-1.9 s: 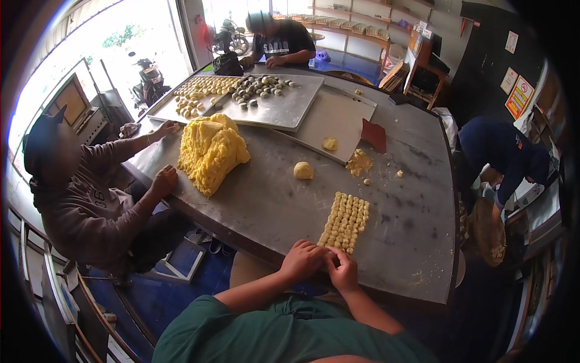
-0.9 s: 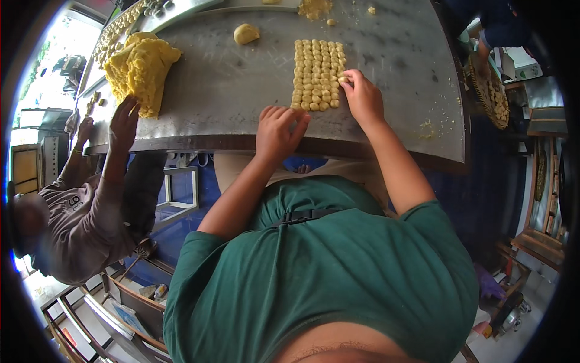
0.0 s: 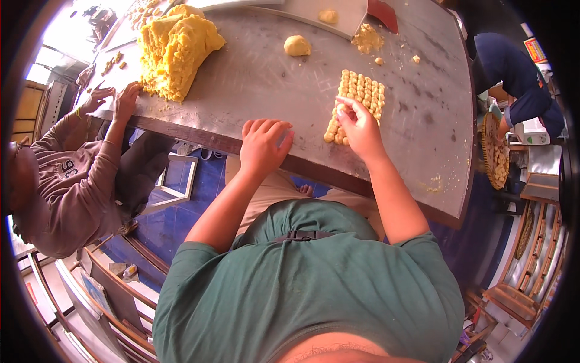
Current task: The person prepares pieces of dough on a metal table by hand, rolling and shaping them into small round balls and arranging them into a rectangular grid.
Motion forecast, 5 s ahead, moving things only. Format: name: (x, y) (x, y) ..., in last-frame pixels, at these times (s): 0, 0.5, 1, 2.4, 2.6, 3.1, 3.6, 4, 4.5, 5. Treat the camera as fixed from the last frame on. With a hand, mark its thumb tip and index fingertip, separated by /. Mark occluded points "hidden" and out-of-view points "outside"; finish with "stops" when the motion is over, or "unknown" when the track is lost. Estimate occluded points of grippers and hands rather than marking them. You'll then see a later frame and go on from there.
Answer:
large piece of yellow dough: (297, 45) (287, 46) (404, 138) (399, 132) (395, 157) (396, 113) (392, 137) (395, 118) (402, 108) (396, 130)
left hand: (292, 136)/(289, 127) (290, 133)/(289, 122) (303, 126)/(305, 109) (262, 123)/(260, 120) stops
right hand: (338, 109)/(337, 100) (283, 50)/(289, 38) (406, 143)/(418, 128) (389, 133)/(406, 116) (382, 169)/(401, 145) (393, 104)/(413, 91) (388, 135)/(408, 113) (395, 115)/(414, 103) (408, 87)/(430, 78) (393, 131)/(409, 109)

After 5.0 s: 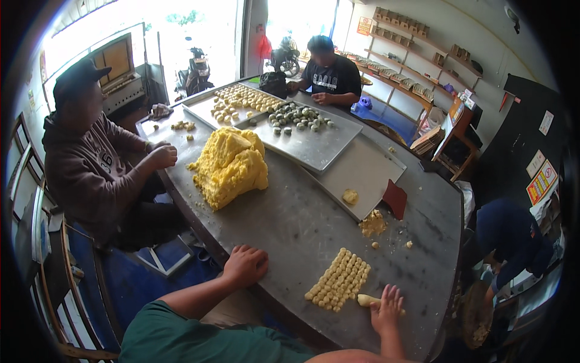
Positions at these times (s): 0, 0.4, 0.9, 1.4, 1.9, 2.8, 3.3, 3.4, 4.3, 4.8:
large piece of yellow dough: (371, 302) (383, 277) (372, 299) (377, 295) (379, 288) (377, 288) (375, 300) (377, 297) stops
right hand: (369, 303)/(390, 286) (398, 259)/(417, 256) (373, 297)/(399, 282) (381, 292)/(402, 284) (395, 267)/(419, 261) (391, 274)/(411, 270) (395, 288)/(411, 279) (407, 277)/(424, 268) (405, 288)/(423, 279) (416, 269)/(435, 264)

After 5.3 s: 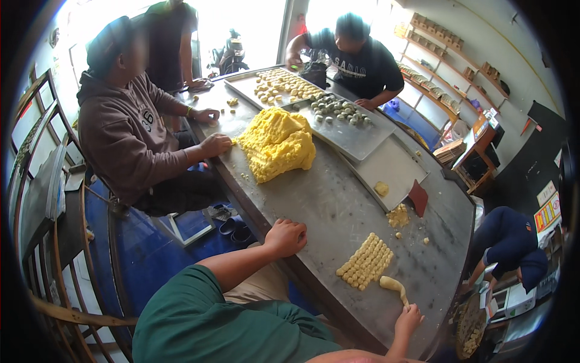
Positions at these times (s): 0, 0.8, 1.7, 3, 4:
large piece of yellow dough: (398, 287) (385, 276) (388, 277) (407, 279) (401, 288)
right hand: (405, 307)/(412, 305) (389, 284)/(401, 274) (387, 288)/(405, 278) (419, 272)/(436, 270) (402, 311)/(414, 304)

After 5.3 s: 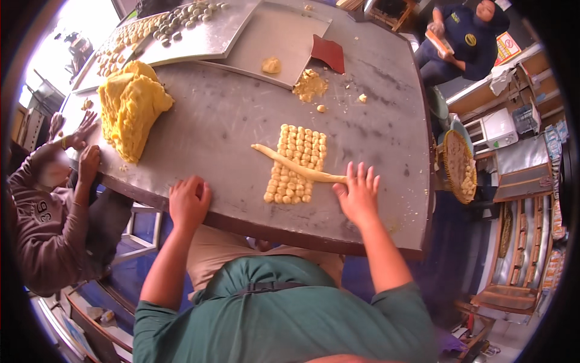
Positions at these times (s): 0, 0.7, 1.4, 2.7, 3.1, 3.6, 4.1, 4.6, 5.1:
large piece of yellow dough: (308, 172) (316, 176) (321, 175) hidden hidden (322, 157) (324, 179) (217, 168) (219, 160)
left hand: (206, 186)/(202, 187) (211, 190)/(206, 192) (213, 187)/(207, 189) (396, 289)/(400, 277) (382, 283)/(388, 276) (232, 270)/(236, 258) (229, 256)/(230, 254) (273, 217)/(269, 200) (276, 197)/(276, 190)
right hand: (335, 185)/(354, 164) (343, 195)/(357, 173) (353, 186)/(371, 166) unknown

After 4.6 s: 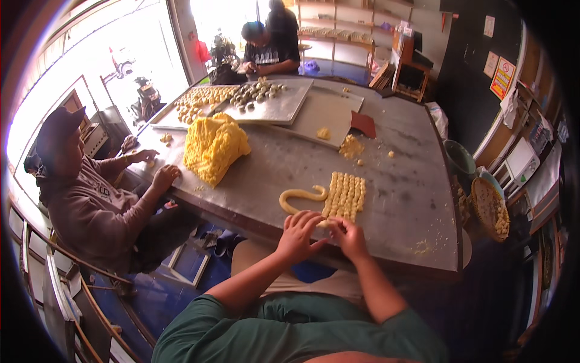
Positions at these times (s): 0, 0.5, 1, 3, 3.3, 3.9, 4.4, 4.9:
large piece of yellow dough: (285, 197) (287, 190) (292, 192) (293, 193) (295, 192) (298, 191) stops
small dough ball: hidden hidden hidden hidden hidden (339, 225) (363, 219) (362, 220)
left hand: (325, 238)/(323, 223) (328, 226)/(328, 220) (331, 229)/(329, 226) (337, 230)/(335, 226) (336, 231)/(337, 224) (333, 231)/(333, 225) (337, 227)/(334, 222) (334, 229)/(336, 219)
right hand: (332, 225)/(332, 222) (331, 222)/(332, 215) (340, 223)/(341, 219) (367, 218)/(366, 208) (355, 220)/(357, 214) (337, 226)/(337, 219) (362, 222)/(365, 216) (336, 224)/(337, 221)

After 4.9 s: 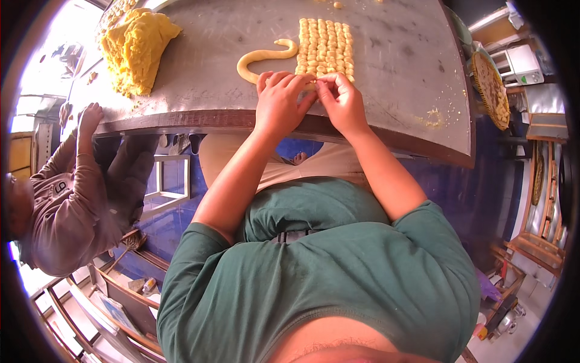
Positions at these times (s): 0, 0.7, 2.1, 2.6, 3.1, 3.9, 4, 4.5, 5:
large piece of yellow dough: (254, 55) (257, 56) (265, 55) (262, 54) (263, 55) (262, 56) (266, 55) (265, 57) (271, 54)
small dough ball: (314, 83) (351, 85) stops
small dough ball: hidden hidden (365, 43) (353, 29) (352, 31) (352, 31) (352, 31) (352, 31) hidden
small dough ball: hidden hidden hidden hidden hidden hidden hidden (323, 67) (352, 38)
left hand: (313, 94)/(313, 80) (320, 104)/(318, 96) (312, 102)/(308, 96) (310, 94)/(310, 88) (297, 95)/(298, 81) (285, 105)/(285, 93) (290, 103)/(290, 93) (297, 93)/(293, 90) (312, 92)/(306, 87)
right hand: (314, 88)/(315, 82) (350, 87)/(351, 80) (360, 42)/(359, 35) (350, 40)/(348, 32) (307, 84)/(308, 79) (300, 95)/(297, 84) (303, 93)/(300, 83) (322, 70)/(322, 59) (356, 42)/(354, 31)

